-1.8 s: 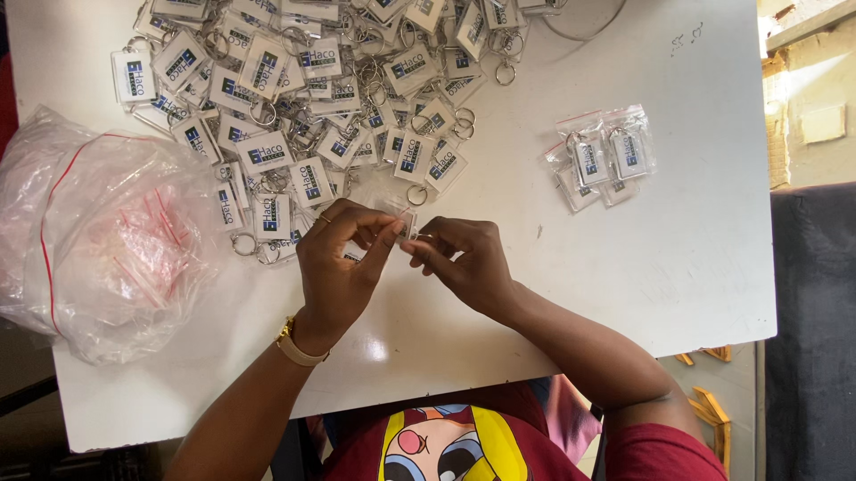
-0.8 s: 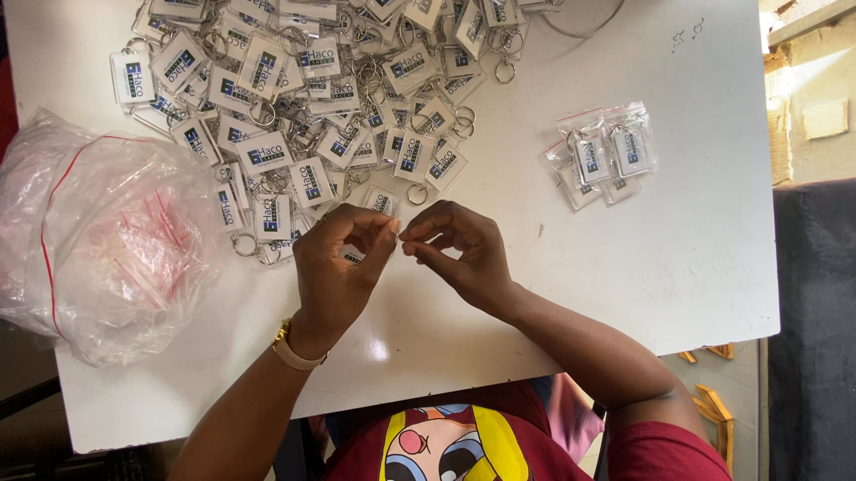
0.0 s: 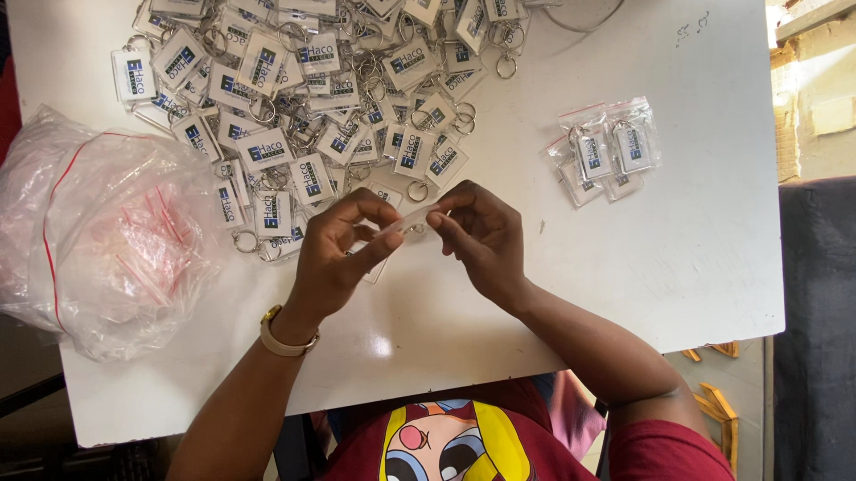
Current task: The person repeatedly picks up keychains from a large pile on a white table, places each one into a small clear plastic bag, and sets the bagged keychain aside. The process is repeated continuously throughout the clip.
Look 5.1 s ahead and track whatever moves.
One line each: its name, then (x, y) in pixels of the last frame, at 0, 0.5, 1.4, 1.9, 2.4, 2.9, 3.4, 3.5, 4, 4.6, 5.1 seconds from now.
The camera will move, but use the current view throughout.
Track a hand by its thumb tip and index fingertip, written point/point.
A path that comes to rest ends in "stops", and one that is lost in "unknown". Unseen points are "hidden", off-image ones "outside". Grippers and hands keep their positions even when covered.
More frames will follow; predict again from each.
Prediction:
keychain in a small clear zip bag: (415, 224) (410, 233) (410, 245) (423, 204) (431, 200) (493, 166) (635, 137) (623, 139) (614, 145) stops
clear acrylic Haco keychain: (364, 261) (364, 261) (364, 261) (364, 261) (364, 261) (364, 261) (364, 261) (364, 261) (364, 261) (368, 260) (378, 246)
left hand: (401, 236)/(397, 223) (393, 224)/(391, 229) (394, 235)/(392, 237) (403, 224)/(396, 226) (396, 218)/(393, 224) (383, 211)/(385, 219) (373, 204)/(375, 192) (370, 203)/(372, 193) (322, 198)/(318, 194) (320, 211)/(313, 201) (159, 219)/(152, 181)
right hand: (432, 215)/(434, 212) (422, 228)/(425, 222) (422, 242)/(437, 236) (440, 200)/(445, 186) (418, 226)/(423, 219) (497, 167)/(504, 147) (644, 112)/(640, 101) (632, 125)/(648, 107) (522, 137)/(520, 130) (372, 286)/(358, 277) (386, 274)/(362, 250)

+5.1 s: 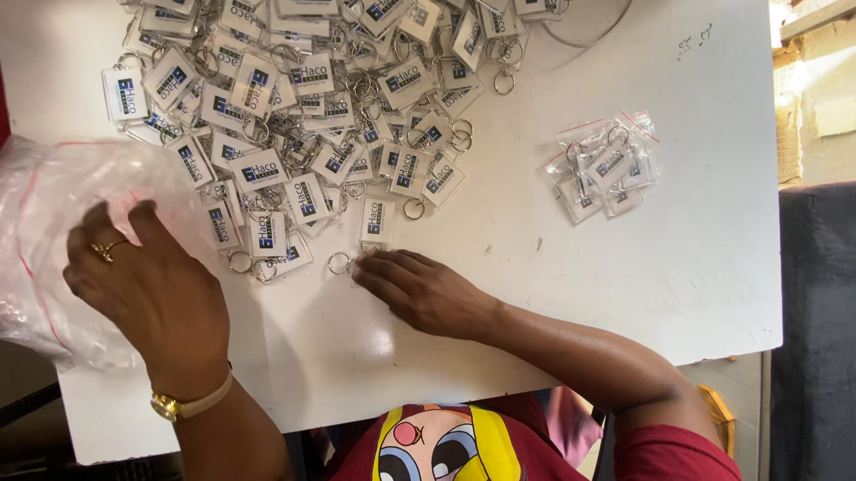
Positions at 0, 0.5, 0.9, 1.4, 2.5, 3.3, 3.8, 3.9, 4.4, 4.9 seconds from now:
clear acrylic Haco keychain: (372, 270) (374, 287) (374, 282) (392, 273) (414, 281) (420, 270) (428, 266) (431, 263) (431, 273) (435, 267)
small clear zip bag: hidden hidden hidden (282, 276) (392, 272) (383, 258) (388, 250) (387, 248) (396, 235) (387, 232)
left hand: (149, 248)/(140, 210) (194, 231)/(133, 215) (167, 292)/(161, 235) (241, 246)/(270, 242) (395, 371)/(415, 246) (382, 253)/(376, 260) (384, 252)/(362, 244) (391, 255)/(369, 248) (397, 262)/(393, 263) (381, 255)/(381, 258)
right hand: (380, 298)/(356, 274) (389, 289)/(370, 286) (390, 289)/(374, 282) (389, 277)/(383, 269) (382, 297)/(382, 286) (387, 283)/(386, 274) (391, 273)/(393, 265) (392, 272)/(397, 263) (394, 267)/(402, 263) (397, 264)/(407, 261)

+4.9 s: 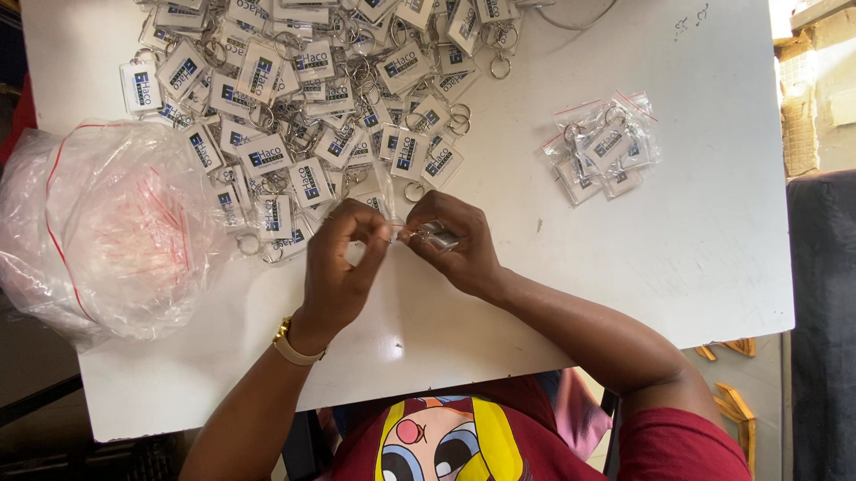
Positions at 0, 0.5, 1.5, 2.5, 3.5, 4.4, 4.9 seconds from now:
clear acrylic Haco keychain: (436, 237) (436, 235) (419, 242) (395, 234) (394, 224) (383, 243) (406, 223)
small clear zip bag: (389, 203) (391, 204) (376, 214) (367, 206) (368, 206) (383, 240) (406, 223)
left hand: (383, 225)/(384, 229) (390, 226)/(390, 224) (359, 202)/(355, 208) (358, 209)/(360, 218) (367, 215)/(367, 215) (382, 238)/(385, 244) (387, 231)/(385, 229)
right hand: (399, 234)/(409, 232) (409, 229)/(410, 230) (387, 260)/(401, 243) (409, 237)/(416, 236) (393, 249)/(397, 239) (396, 241)/(395, 218) (435, 208)/(425, 213)

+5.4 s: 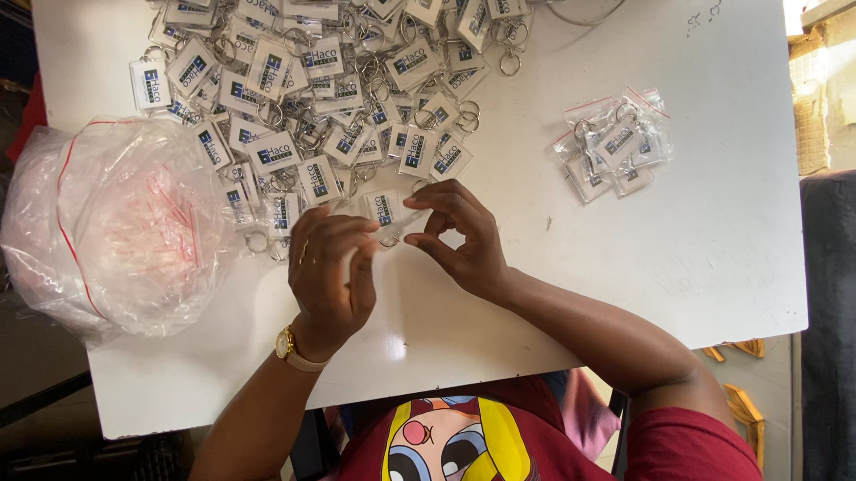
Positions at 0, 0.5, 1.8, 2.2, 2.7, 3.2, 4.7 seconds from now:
clear acrylic Haco keychain: (396, 232) (400, 236) (405, 238) (404, 240) (405, 238) (395, 253) (400, 251)
small clear zip bag: (396, 227) (401, 236) (405, 238) (405, 240) (406, 238) (399, 246) (401, 249)
left hand: (372, 243)/(376, 242) (368, 236)/(376, 238) (392, 234)/(395, 234) (394, 233)/(397, 234) (392, 233)/(390, 239) (383, 225)/(390, 226) (394, 231)/(401, 232)
right hand: (407, 234)/(410, 202) (415, 233)/(409, 225) (418, 231)/(416, 227) (412, 233)/(410, 229) (410, 236)/(412, 226) (431, 211)/(425, 216) (410, 234)/(414, 230)

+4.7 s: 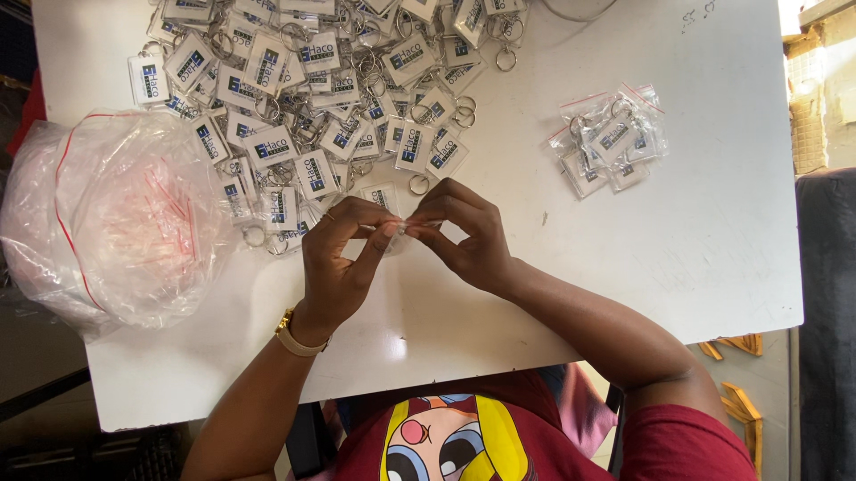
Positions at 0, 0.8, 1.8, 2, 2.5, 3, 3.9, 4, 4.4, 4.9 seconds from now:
clear acrylic Haco keychain: (395, 239) (392, 246) (608, 127) (617, 142) stops
small clear zip bag: (396, 237) (395, 242) (609, 110) (615, 132) stops
clear acrylic Haco keychain: (278, 207) (278, 207) hidden hidden hidden (344, 234) (461, 203) (470, 203) (485, 212) (481, 226)
left hand: (390, 222)/(397, 224) (378, 222)/(385, 224) (333, 192)/(340, 186) (347, 186)/(321, 158) (308, 203)/(293, 153) (324, 211)/(345, 171) (185, 215)/(185, 211) (226, 233)/(195, 221) (254, 220)/(197, 222) (368, 207)/(335, 182)
right hand: (406, 225)/(410, 221) (417, 221)/(418, 221) (625, 127)/(636, 125) (677, 121)/(677, 107) (580, 115)/(574, 113) (455, 188)/(452, 171) (445, 206)/(460, 204) (454, 201)/(471, 203) (457, 205)/(473, 201) (438, 227)/(452, 222)

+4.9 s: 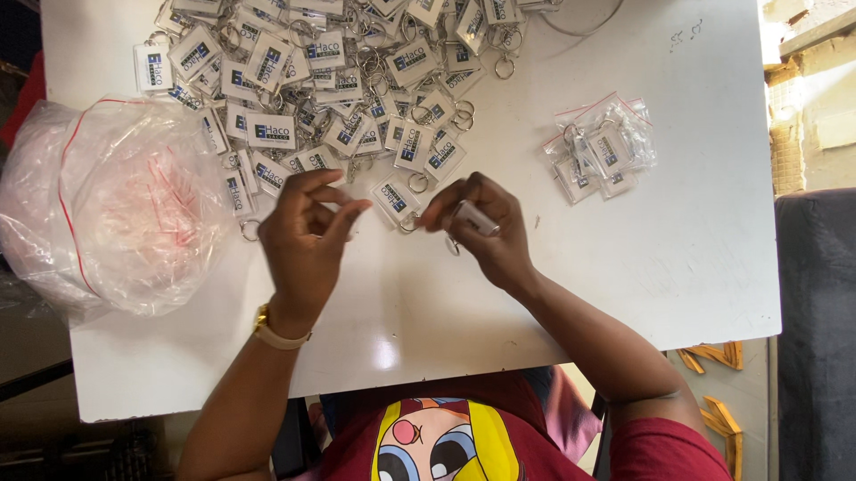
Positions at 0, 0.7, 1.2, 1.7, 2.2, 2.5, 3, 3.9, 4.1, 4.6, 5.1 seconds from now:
clear acrylic Haco keychain: (475, 220) (464, 204) (467, 207) (470, 209) (467, 210) (454, 218) (451, 233) (442, 213) stops
small clear zip bag: (345, 214) (439, 198) (427, 191) (434, 185) (437, 180) (423, 187) (409, 171) (409, 172) (423, 190) (434, 207) (434, 211)
left hand: (365, 200)/(335, 174) (435, 223)/(438, 177) (438, 216)/(432, 195) (438, 217)/(433, 198) (424, 209)/(428, 206) (396, 201)/(398, 199) (388, 195)/(387, 196) (413, 199)/(410, 193) (412, 199)/(407, 195) (426, 221)/(425, 222) (417, 217)/(411, 222)
right hand: (433, 221)/(447, 217) (434, 200)/(434, 202) (438, 203)/(440, 206) (433, 204)/(442, 210) (427, 209)/(442, 217) (418, 226)/(432, 226) (425, 247)/(423, 239) (438, 210)/(436, 223) (430, 217)/(431, 193) (441, 207)/(466, 199) (459, 197)/(471, 187)

